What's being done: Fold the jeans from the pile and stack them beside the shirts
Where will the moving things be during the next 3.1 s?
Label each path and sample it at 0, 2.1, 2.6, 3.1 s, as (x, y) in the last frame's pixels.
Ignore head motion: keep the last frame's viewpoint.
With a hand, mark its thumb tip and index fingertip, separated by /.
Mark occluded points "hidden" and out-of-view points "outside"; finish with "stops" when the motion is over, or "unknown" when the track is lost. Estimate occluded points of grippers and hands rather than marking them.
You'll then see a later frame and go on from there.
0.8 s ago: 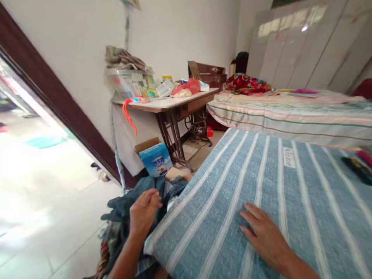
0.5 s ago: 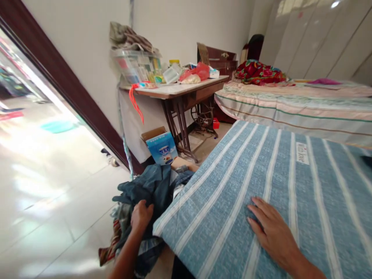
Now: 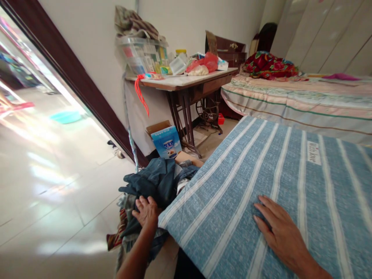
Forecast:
dark blue jeans: (151, 181) (154, 129) (270, 197) (252, 191)
left hand: (154, 207)/(151, 201) (103, 85)/(117, 95) (274, 193)/(270, 192) (252, 192)/(249, 178)

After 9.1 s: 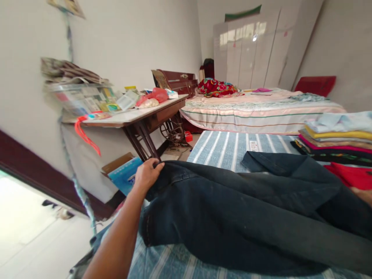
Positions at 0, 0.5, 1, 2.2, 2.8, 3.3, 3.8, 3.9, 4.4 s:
dark blue jeans: (250, 213) (247, 213) (248, 184) (256, 188) (259, 189) (259, 189) (262, 189) (261, 190) (255, 193)
left hand: (161, 162)/(158, 162) (170, 240)/(172, 205) (164, 153)/(168, 142) (228, 204)/(231, 200) (237, 208)/(238, 202) (238, 207)/(240, 208) (221, 210)/(223, 218) (212, 220)/(214, 231) outside

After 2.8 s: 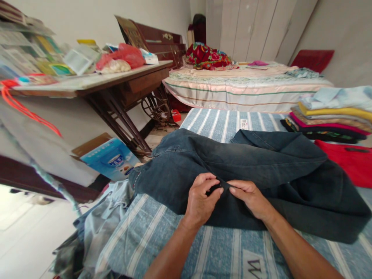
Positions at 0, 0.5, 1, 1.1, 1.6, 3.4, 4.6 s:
dark blue jeans: (244, 170) (245, 170) (247, 171) (246, 171) (241, 174) (216, 166) (235, 179)
left hand: (220, 189)/(222, 184) (221, 189)/(223, 190) (203, 195)/(205, 203) (192, 206)/(194, 217) outside unknown
right hand: (229, 190)/(221, 186) (229, 192)/(221, 187) (229, 192)/(220, 188) (229, 192)/(220, 188) (229, 194)/(222, 190) (305, 166)/(302, 160) unknown

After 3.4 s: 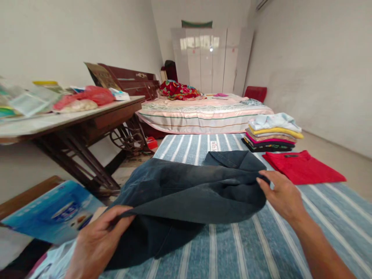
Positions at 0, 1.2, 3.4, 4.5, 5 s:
dark blue jeans: (189, 195) (207, 205) (181, 203) (177, 205) (180, 214)

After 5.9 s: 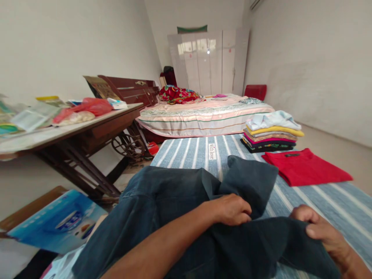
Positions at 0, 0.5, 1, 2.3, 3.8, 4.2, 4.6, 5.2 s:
dark blue jeans: (186, 203) (181, 202) (195, 209) (182, 203) (178, 201) (183, 208) (185, 210) (182, 215)
left hand: (251, 219)/(251, 222) (232, 193)/(227, 185) (194, 197)/(188, 204) (218, 213)/(214, 218) (187, 167)/(187, 166) (179, 193)/(180, 197) (170, 206)/(172, 205) (240, 244)/(241, 234)
right hand: (306, 227)/(300, 227) (302, 231)/(293, 227) (298, 230)/(289, 226) (259, 178)/(253, 175) (271, 172)/(274, 178) (283, 193)/(284, 197) (277, 200)/(277, 195) (280, 204)/(279, 198)

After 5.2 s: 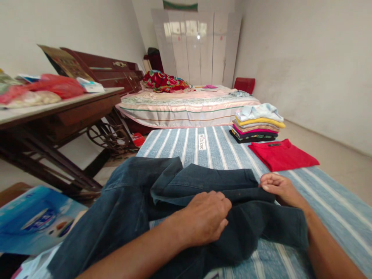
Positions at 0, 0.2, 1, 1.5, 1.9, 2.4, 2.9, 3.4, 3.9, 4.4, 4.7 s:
dark blue jeans: (171, 203) (173, 200) (175, 196) stops
left hand: (227, 224)/(228, 215) (264, 221)/(258, 206) (251, 211)/(248, 212) (254, 198)/(252, 201) (247, 199)/(247, 202) (243, 193)/(243, 198) (244, 194)/(244, 199) (246, 195)/(246, 200) (246, 194)/(247, 198) (246, 195)/(249, 190) (248, 197)/(245, 196)
right hand: (262, 187)/(262, 182) (261, 186)/(261, 182) (260, 185)/(258, 183) (262, 185)/(260, 182) (263, 182)/(261, 180) (273, 187)/(268, 179) (268, 188)/(268, 187) (267, 187)/(269, 187) (268, 187)/(267, 177) (268, 187)/(268, 178) (269, 188)/(269, 180)

